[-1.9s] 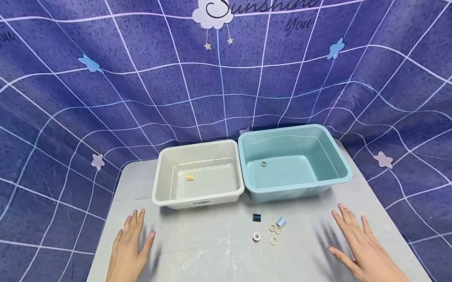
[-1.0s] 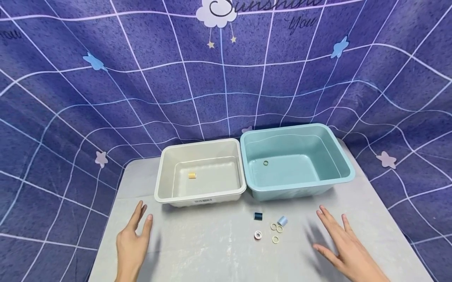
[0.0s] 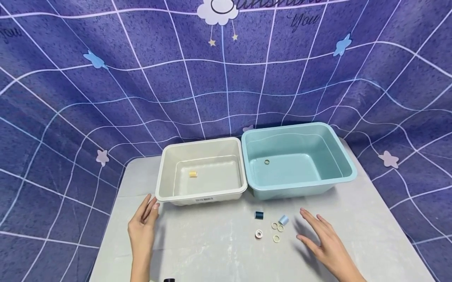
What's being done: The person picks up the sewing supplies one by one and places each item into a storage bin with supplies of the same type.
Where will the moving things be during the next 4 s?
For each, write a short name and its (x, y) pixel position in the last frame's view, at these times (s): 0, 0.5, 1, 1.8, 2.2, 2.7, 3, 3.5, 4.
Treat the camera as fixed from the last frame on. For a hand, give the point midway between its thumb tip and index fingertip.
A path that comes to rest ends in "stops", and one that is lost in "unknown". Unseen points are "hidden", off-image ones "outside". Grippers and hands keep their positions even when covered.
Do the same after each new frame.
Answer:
left hand: (149, 199) (150, 195) (153, 193) stops
right hand: (295, 224) (293, 225) (291, 225) (286, 225) (281, 225) (278, 221) (277, 221) (277, 219) (283, 217)

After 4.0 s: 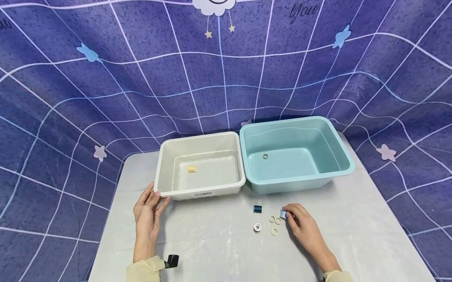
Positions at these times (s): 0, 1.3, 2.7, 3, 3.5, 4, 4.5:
light blue thread spool: (284, 215) (285, 212) (260, 205) (251, 207) (241, 206) (233, 193) (225, 168)
right hand: (281, 211) (279, 212) (255, 206) (245, 208) (235, 208) (226, 193) (218, 169)

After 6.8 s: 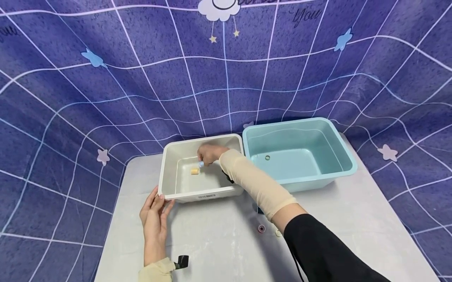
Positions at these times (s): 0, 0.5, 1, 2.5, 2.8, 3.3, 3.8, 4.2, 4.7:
right hand: (201, 163) (204, 165) (202, 167) (189, 162) (189, 164) (192, 173) (202, 181) (214, 190) (230, 201)

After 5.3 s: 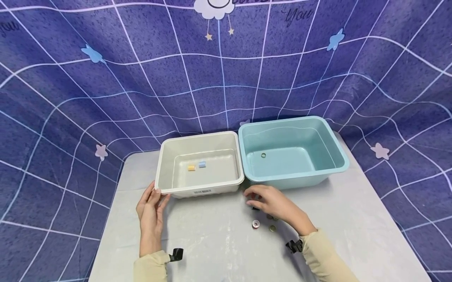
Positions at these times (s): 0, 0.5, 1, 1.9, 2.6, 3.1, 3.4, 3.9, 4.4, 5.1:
dark teal thread spool: (256, 208) (256, 208) (256, 208) (255, 206) (248, 200) (244, 198) (240, 196) (231, 189) (222, 174) (207, 146)
right hand: (240, 200) (251, 203) (253, 207) (252, 206) (244, 199) (240, 198) (237, 196) (229, 190) (220, 174) (203, 146)

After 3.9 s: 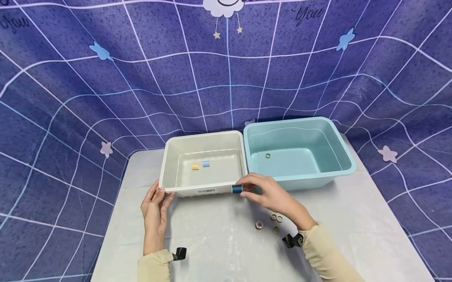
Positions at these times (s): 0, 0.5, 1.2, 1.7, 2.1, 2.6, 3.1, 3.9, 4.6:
dark teal thread spool: (237, 189) (228, 174) (213, 145) (205, 134) (204, 134) (206, 139) (212, 151) (215, 162) (215, 164)
right hand: (234, 191) (225, 174) (209, 146) (201, 134) (199, 134) (202, 140) (210, 152) (214, 161) (215, 160)

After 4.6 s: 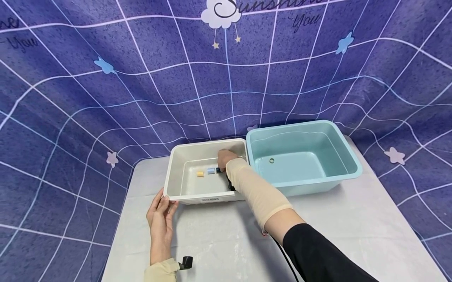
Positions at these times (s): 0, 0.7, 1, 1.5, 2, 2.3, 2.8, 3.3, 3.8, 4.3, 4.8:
right hand: (218, 166) (217, 163) (216, 160) (209, 154) (216, 156) (218, 164) (227, 178) (239, 194) (253, 205) (270, 208) (280, 218)

